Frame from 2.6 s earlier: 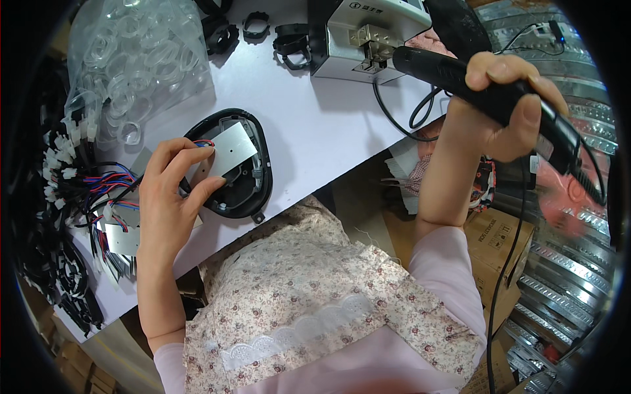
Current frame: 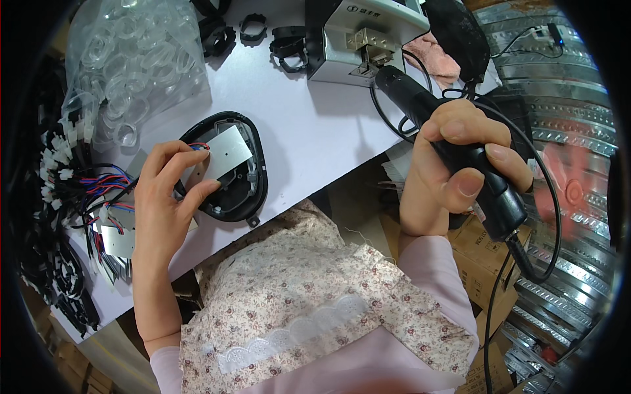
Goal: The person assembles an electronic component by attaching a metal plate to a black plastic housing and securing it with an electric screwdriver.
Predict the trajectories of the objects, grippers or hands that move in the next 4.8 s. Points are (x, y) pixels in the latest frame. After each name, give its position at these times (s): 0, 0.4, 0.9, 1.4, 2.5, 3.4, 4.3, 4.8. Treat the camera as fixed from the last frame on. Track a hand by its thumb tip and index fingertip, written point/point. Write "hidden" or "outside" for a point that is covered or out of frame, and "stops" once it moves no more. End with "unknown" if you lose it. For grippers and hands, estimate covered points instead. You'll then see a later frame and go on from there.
black electric screwdriver: (454, 150) (458, 152) (507, 65) (452, 21) (437, 161) stops
right hand: (472, 199)/(508, 153) (478, 196)/(508, 152) (516, 35)/(508, 22) outside (455, 220)/(489, 177) (446, 206)/(490, 181) (436, 227)/(481, 193) (443, 215)/(485, 187)

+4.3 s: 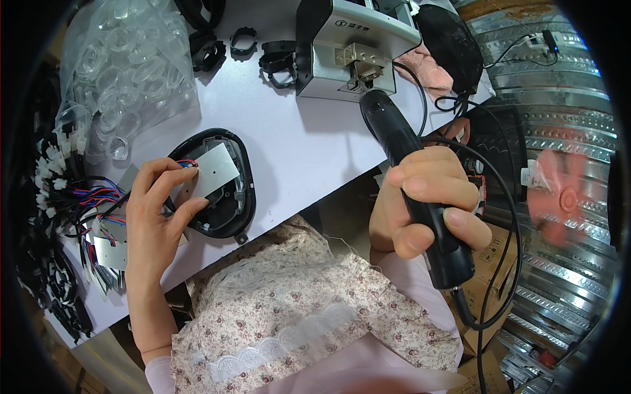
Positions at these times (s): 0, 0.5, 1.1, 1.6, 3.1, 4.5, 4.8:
black electric screwdriver: (419, 182) (419, 180) (424, 180) (418, 181) (392, 82) stops
metal plate with wires: (209, 172) (208, 173) (208, 172) (205, 174) (201, 184) stops
left hand: (197, 204)/(186, 173) (197, 204)/(187, 174) (199, 202)/(188, 173) (198, 206)/(187, 174) (200, 169)/(190, 121) (243, 131)/(259, 89) (238, 132)/(251, 91)
right hand: (416, 250)/(462, 216) (423, 238)/(466, 210) (428, 239)/(471, 205) (423, 248)/(461, 204) (431, 49)/(447, 27) (387, 47)/(383, 41) (406, 32)/(402, 28)

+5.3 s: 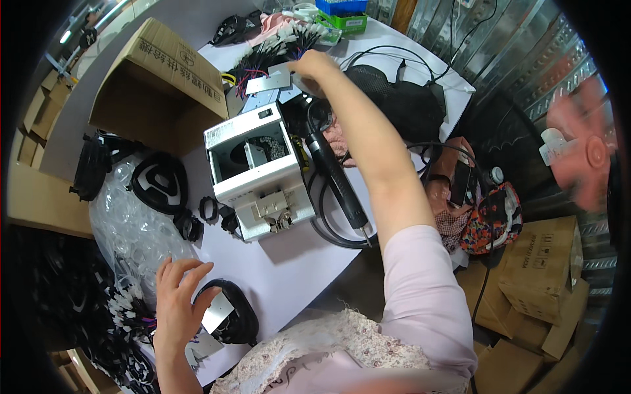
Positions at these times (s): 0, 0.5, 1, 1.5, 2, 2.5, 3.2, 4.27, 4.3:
small blue-handled screwdriver: hidden hidden hidden hidden hidden (346, 13) (348, 208) (307, 226) (308, 226)
left hand: (216, 290)/(208, 269) (228, 294)/(219, 272) (249, 293)/(246, 262) (258, 287)/(256, 257) (258, 283)/(256, 258) (263, 283)/(257, 256) (242, 256)/(235, 250) (301, 266)/(299, 247) (300, 265)/(299, 246)
right hand: (293, 67)/(304, 65) (307, 32)/(312, 31) (326, 29)/(327, 30) (336, 35)/(336, 34) (337, 33)/(337, 32) (342, 8)/(347, 7) (357, 213)/(353, 200) (318, 237)/(312, 229) (317, 237)/(312, 228)

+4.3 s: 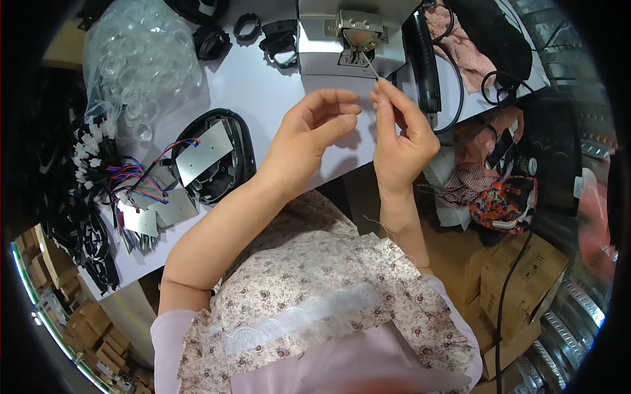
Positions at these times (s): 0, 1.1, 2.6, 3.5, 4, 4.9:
small blue-handled screwdriver: (379, 80) (387, 84) (397, 76) (406, 50) (405, 78) (386, 82)
left hand: (354, 119)/(354, 100) (352, 117)/(351, 100) (353, 114)/(353, 95) (359, 86)/(358, 72) (361, 88)/(357, 72) (361, 93)/(357, 76)
right hand: (382, 99)/(385, 83) (392, 105)/(394, 88) (402, 94)/(405, 78) (430, 62)/(414, 46) (413, 92)/(413, 78) (393, 95)/(394, 86)

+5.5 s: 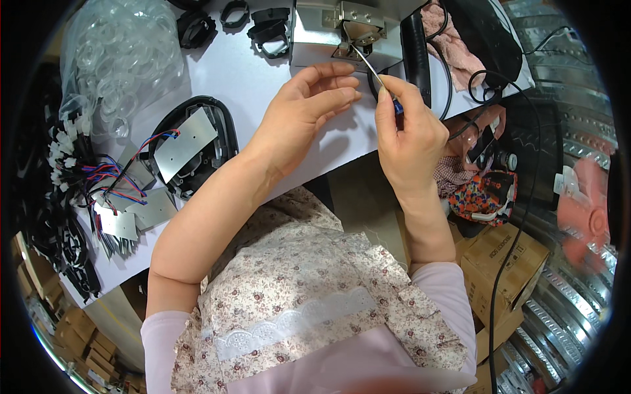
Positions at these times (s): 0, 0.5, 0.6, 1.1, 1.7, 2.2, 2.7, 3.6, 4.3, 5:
small blue-handled screwdriver: (381, 83) (386, 80) (388, 79) (386, 78) (388, 75) (385, 78) (380, 77) (379, 74) (399, 52) (394, 58)
right hand: (381, 95)/(385, 82) (388, 91)/(392, 80) (388, 88)/(391, 76) (390, 90)/(392, 77) (389, 83)/(390, 71) (391, 89)/(391, 77) (383, 88)/(384, 73) (380, 87)/(382, 71) (421, 67)/(406, 49) (423, 66)/(401, 50)

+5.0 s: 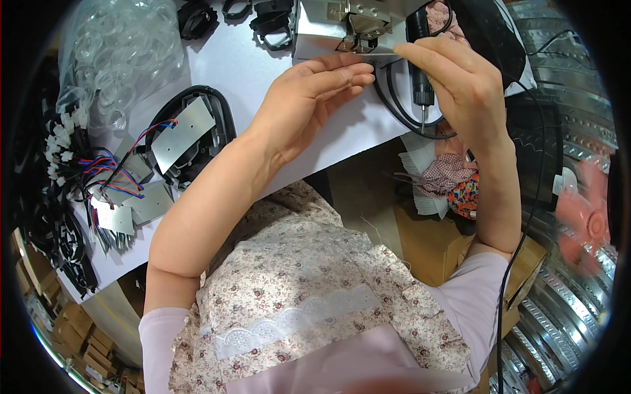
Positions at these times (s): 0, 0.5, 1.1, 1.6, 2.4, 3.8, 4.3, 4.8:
black electric screwdriver: (420, 55) (420, 55) (420, 55) (420, 55) (420, 55) (509, 166) (503, 169) (503, 159)
small blue-handled screwdriver: (399, 53) (472, 43) (467, 5) outside hidden hidden hidden hidden
left hand: (352, 66)/(358, 61) (350, 61)/(356, 63) (337, 69)/(340, 81) (204, 245)/(213, 258) (141, 205)/(162, 211) (283, 175)/(284, 166) (282, 170)/(283, 160) (278, 167)/(279, 148)
right hand: (428, 63)/(407, 46) (468, 44)/(464, 34) (466, 5)/(464, 6) outside outside (534, 187)/(532, 131) (534, 193)/(536, 142) (543, 184)/(545, 136)

